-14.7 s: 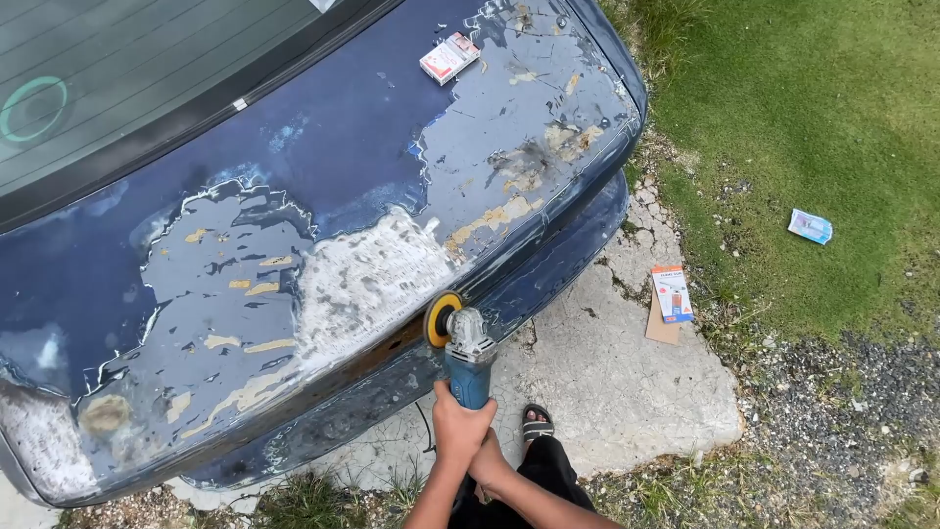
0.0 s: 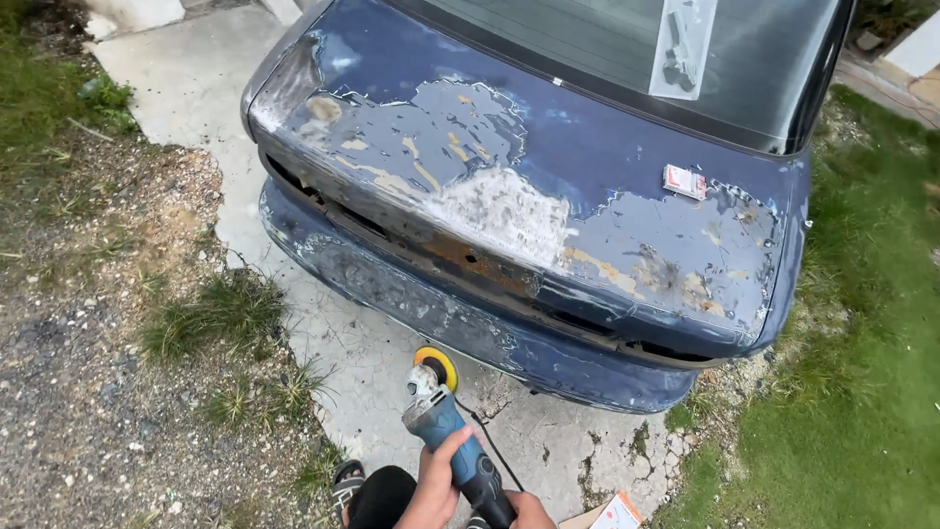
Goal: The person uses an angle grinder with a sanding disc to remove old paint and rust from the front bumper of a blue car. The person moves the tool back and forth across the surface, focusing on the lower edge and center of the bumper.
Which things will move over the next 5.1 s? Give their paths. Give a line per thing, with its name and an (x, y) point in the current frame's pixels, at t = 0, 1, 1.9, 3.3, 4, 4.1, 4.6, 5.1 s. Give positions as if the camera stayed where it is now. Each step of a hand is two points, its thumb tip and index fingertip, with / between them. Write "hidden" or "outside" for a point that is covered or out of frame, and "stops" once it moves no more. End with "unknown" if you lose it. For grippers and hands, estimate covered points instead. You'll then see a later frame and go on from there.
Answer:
blue angle grinder with yellow sanding disc: (446, 432) (476, 318) (474, 299) (475, 291) (465, 288) stops
left hand: (468, 427)/(470, 432) (490, 308)/(482, 316) (490, 288)/(482, 296) (493, 279)/(487, 290) (482, 275)/(471, 285) stops
right hand: (483, 515)/(487, 504) (513, 385)/(515, 375) (509, 345)/(526, 347) (518, 341)/(542, 339) (503, 335)/(525, 336) stops

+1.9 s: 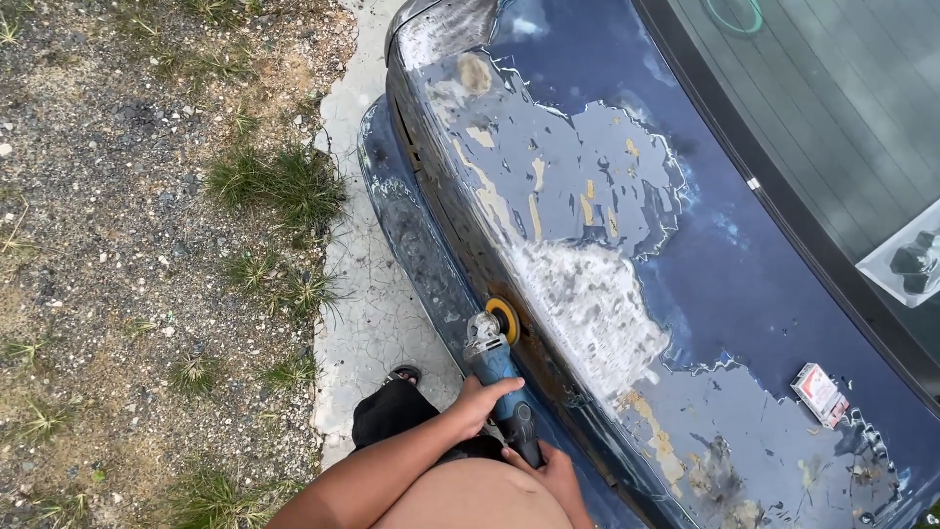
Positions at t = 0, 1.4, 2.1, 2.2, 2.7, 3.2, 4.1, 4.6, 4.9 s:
blue angle grinder with yellow sanding disc: (499, 375) (505, 368) (497, 358) (496, 360) (499, 361) (496, 360) (512, 379) (523, 399) (521, 397)
left hand: (520, 381)/(510, 374) (530, 377)/(517, 377) (521, 365)/(505, 357) (520, 365)/(509, 367) (524, 368)/(511, 368) (523, 368)/(508, 362) (540, 393)/(523, 391) (555, 417)/(535, 408) (549, 411)/(532, 408)
right hand: (503, 449)/(519, 461) (515, 446)/(540, 459) (505, 432)/(526, 446) (506, 434)/(526, 449) (511, 435)/(530, 447) (505, 435)/(526, 447) (521, 458)/(546, 472) (533, 479)/(558, 492) (530, 476)/(552, 491)

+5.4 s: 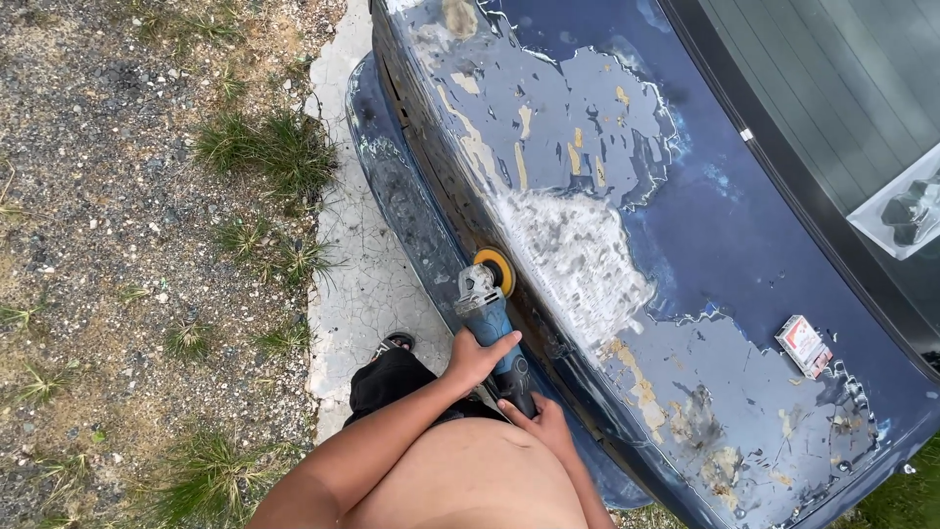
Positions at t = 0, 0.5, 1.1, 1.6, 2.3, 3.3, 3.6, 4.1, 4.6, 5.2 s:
blue angle grinder with yellow sanding disc: (491, 325) (476, 302) (482, 315) (489, 329) (483, 319) (482, 318) (487, 317) (454, 306) (444, 309) (466, 324)
left hand: (517, 335)/(504, 337) (500, 310)/(488, 309) (507, 322)/(494, 320) (515, 335)/(497, 330) (509, 326)/(492, 322) (510, 330)/(488, 319) (514, 337)/(496, 318) (478, 322)/(465, 303) (463, 327)/(457, 309) (487, 336)/(478, 329)
right hand: (501, 403)/(524, 418) (485, 380)/(507, 394) (491, 393)/(513, 407) (500, 404)/(525, 420) (495, 394)/(517, 408) (493, 395)/(508, 403) (480, 398)/(498, 382) (454, 392)/(482, 361) (431, 383)/(467, 365) (471, 404)/(491, 379)

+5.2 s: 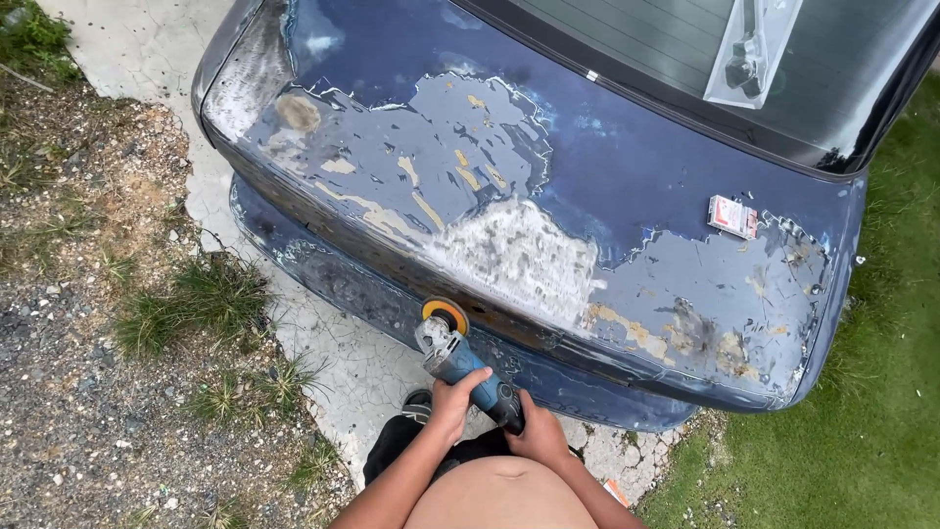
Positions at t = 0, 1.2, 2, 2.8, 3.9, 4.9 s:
blue angle grinder with yellow sanding disc: (464, 367) (485, 362) (494, 368) (504, 373) (509, 382) (519, 382)
left hand: (488, 370)/(477, 366) (513, 360)/(500, 357) (517, 366)/(504, 366) (533, 369)/(520, 375) (537, 379)/(519, 388) (554, 384)/(536, 396)
right hand: (509, 430)/(514, 398) (541, 420)/(540, 387) (550, 425)/(547, 397) (556, 432)/(554, 402) (559, 442)/(556, 409) (567, 441)/(566, 401)

